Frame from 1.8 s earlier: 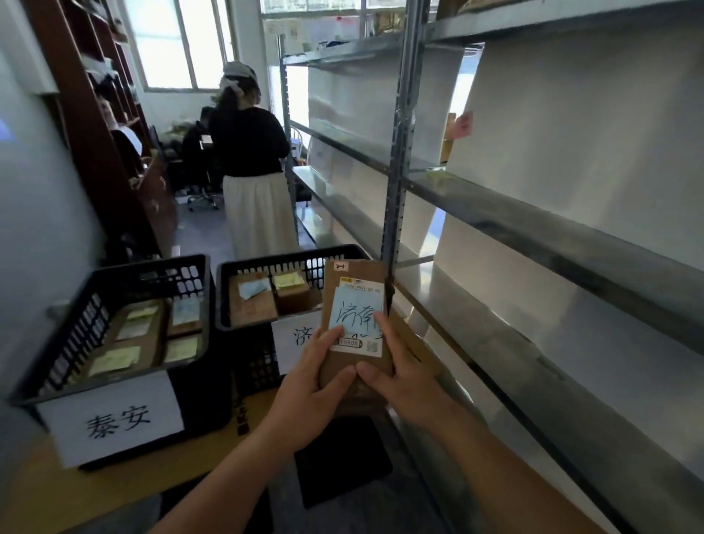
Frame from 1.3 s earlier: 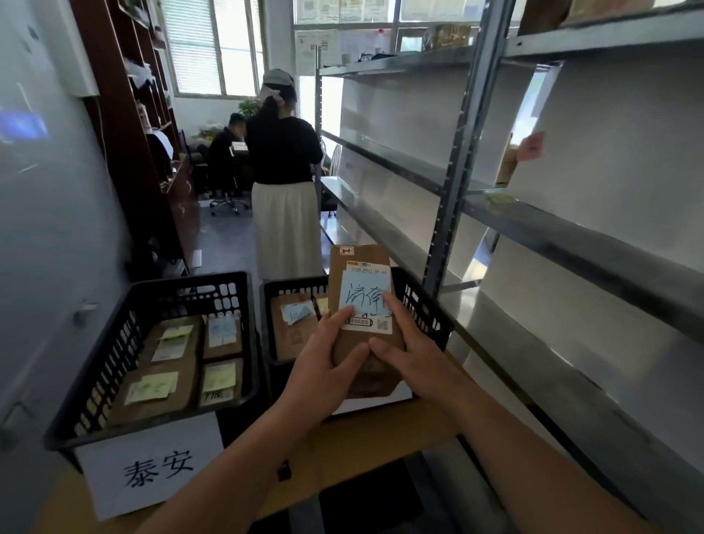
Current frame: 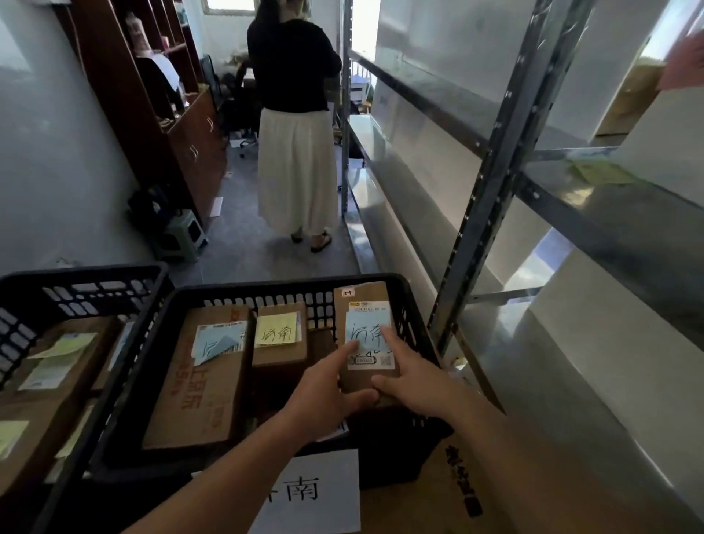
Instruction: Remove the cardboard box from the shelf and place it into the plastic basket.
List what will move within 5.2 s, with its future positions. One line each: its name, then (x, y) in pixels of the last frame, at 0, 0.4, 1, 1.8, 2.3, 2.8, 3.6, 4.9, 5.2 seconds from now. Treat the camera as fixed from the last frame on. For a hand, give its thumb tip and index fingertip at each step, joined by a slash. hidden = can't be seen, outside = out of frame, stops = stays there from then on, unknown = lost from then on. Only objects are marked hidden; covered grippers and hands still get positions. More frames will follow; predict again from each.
long brown cardboard box with blue note: (366, 339) (375, 330) (366, 344) (369, 359) stops
left hand: (373, 395)/(355, 338) (381, 374)/(360, 326) (379, 387)/(357, 346) (345, 371)/(333, 307) (314, 411)/(327, 310) outside/(414, 439) unknown
right hand: (372, 377)/(383, 318) (381, 362)/(392, 314) (380, 376)/(382, 331) (358, 362)/(369, 301) (367, 403)/(398, 300) outside unknown

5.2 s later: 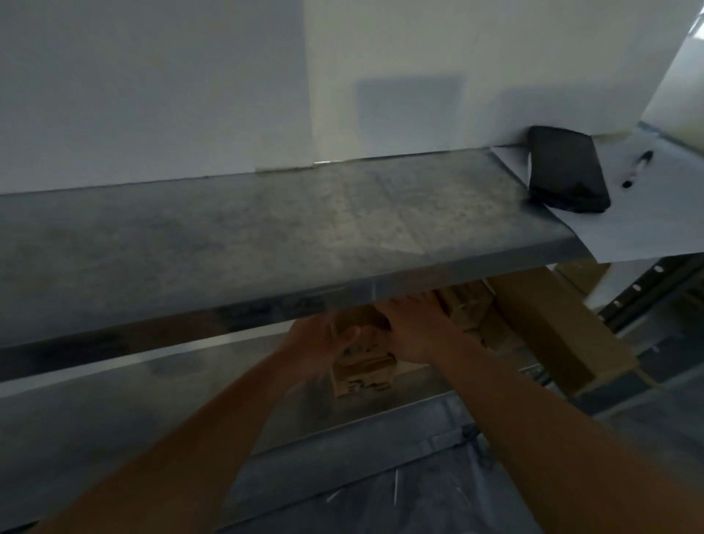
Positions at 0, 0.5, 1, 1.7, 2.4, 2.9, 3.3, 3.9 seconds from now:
small brown cardboard box with yellow note: (359, 328) (348, 331) (338, 333) (328, 347) (191, 490) outside hidden hidden
left hand: (356, 326)/(348, 311) (344, 336)/(330, 309) (335, 338)/(319, 312) (340, 376)/(318, 350) (166, 481)/(154, 449) outside unknown
right hand: (357, 326)/(364, 292) (356, 333)/(352, 299) (346, 330)/(337, 296) (332, 373)/(331, 305) (177, 468)/(175, 418) outside unknown

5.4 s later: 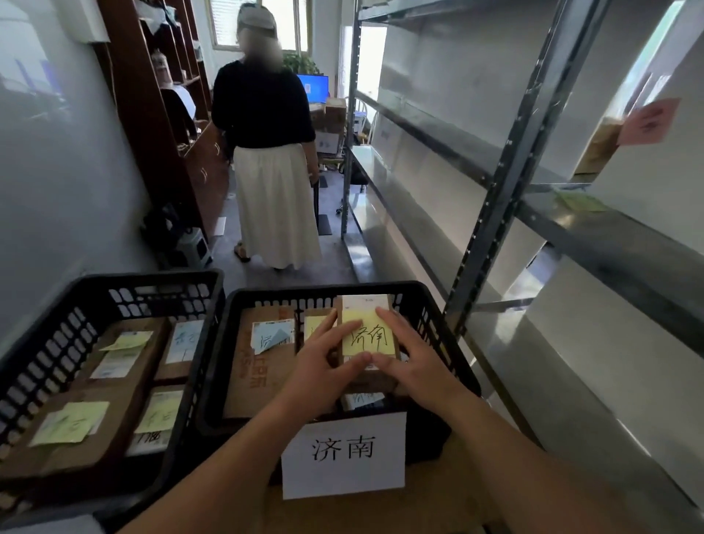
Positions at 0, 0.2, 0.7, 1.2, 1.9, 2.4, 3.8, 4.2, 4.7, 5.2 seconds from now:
small brown cardboard box with yellow note: (366, 338) (372, 332) (382, 324) (366, 326) (360, 330) stops
left hand: (367, 356)/(362, 319) (373, 343)/(367, 312) (393, 355)/(379, 310) (383, 345)/(359, 313) (377, 350)/(357, 307) (379, 356)/(356, 290) outside unknown
right hand: (369, 351)/(374, 307) (375, 342)/(378, 303) (398, 313)/(394, 288) (388, 317)/(382, 283) (390, 330)/(385, 287) (411, 338)/(407, 286) outside unknown

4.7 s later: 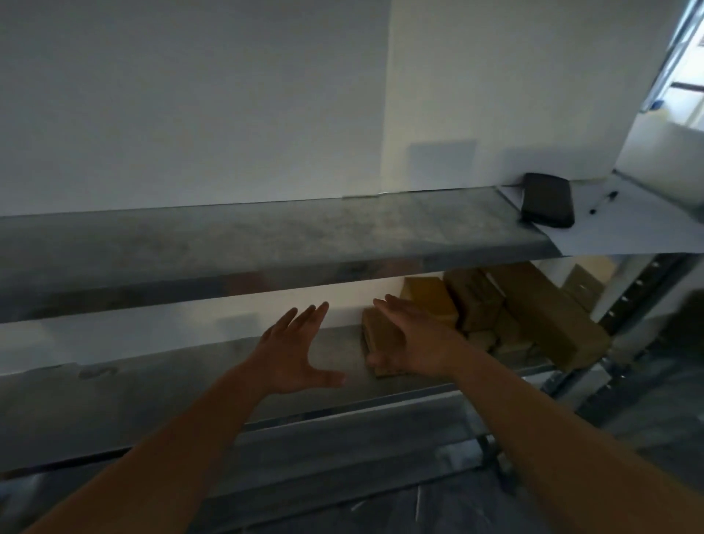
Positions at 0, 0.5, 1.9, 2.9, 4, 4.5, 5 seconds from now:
orange-brown cardboard box with blue note: (430, 301) (430, 301) (381, 325) (240, 400) outside outside outside
left hand: (347, 381)/(324, 301) (417, 343)/(398, 289) (384, 344)/(367, 317) (234, 400)/(212, 366) outside outside outside
right hand: (366, 357)/(375, 298) (429, 325)/(443, 288) (387, 340)/(378, 303) (233, 398)/(235, 351) outside outside outside

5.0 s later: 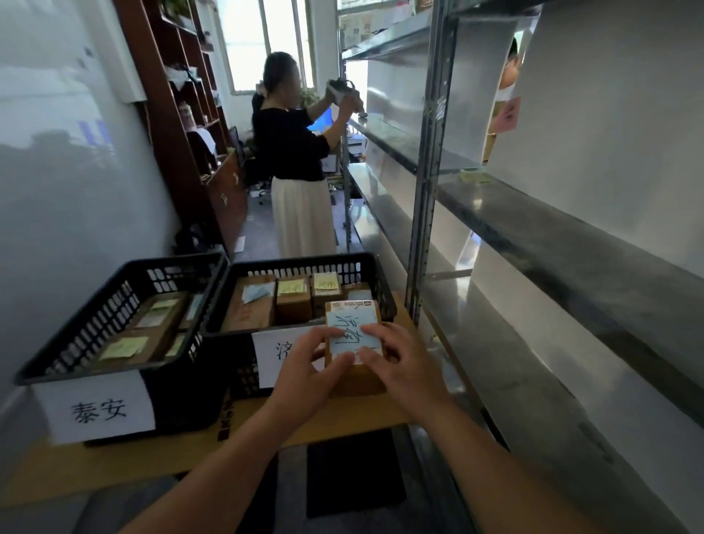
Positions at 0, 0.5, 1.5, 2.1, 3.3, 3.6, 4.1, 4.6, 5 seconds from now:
orange-brown cardboard box with blue note: (354, 342) (339, 296) (350, 269) (355, 267) (352, 278) (352, 278) (352, 278) hidden hidden
left hand: (350, 351)/(343, 332) (336, 302)/(330, 288) (348, 269)/(343, 262) (365, 281)/(352, 268) (326, 276)/(329, 233) (325, 285)/(341, 239) (403, 346)/(439, 284) outside/(654, 473) outside
right hand: (359, 346)/(360, 325) (339, 297)/(339, 280) (357, 265)/(359, 254) (359, 256)/(363, 242) (349, 274)/(363, 234) (350, 284)/(375, 242) (421, 355)/(483, 308) outside unknown

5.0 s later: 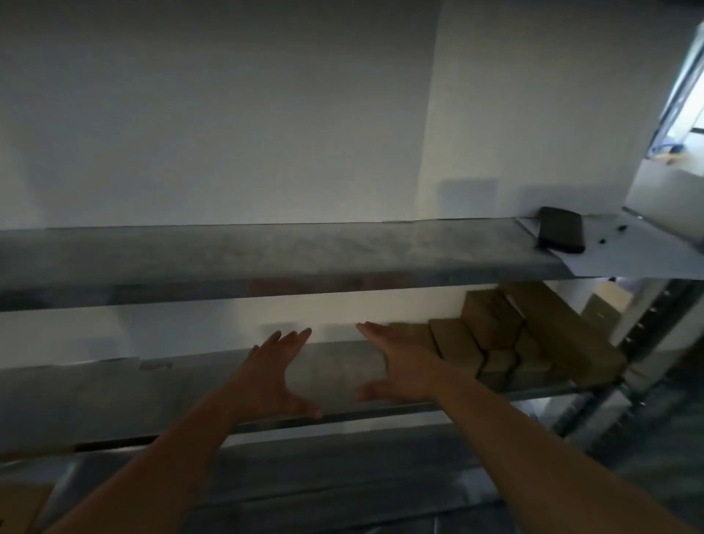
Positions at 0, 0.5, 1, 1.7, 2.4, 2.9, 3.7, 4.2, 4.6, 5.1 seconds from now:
flat printed cardboard box with yellow note: (411, 340) (411, 340) (411, 340) (402, 363) (401, 364) (400, 365) (312, 390) (132, 437) outside outside
left hand: (322, 412)/(306, 326) (383, 382)/(373, 318) (412, 355)/(396, 330) (399, 371)/(390, 359) (405, 388)/(384, 340) (395, 368)/(386, 348) (317, 422)/(301, 395) (121, 480)/(90, 450) outside unknown
right hand: (351, 396)/(359, 320) (414, 367)/(426, 320) (419, 362)/(424, 334) (403, 370)/(407, 347) (403, 383)/(408, 334) (403, 359)/(400, 340) (324, 371)/(328, 375) (146, 461)/(135, 404) outside outside

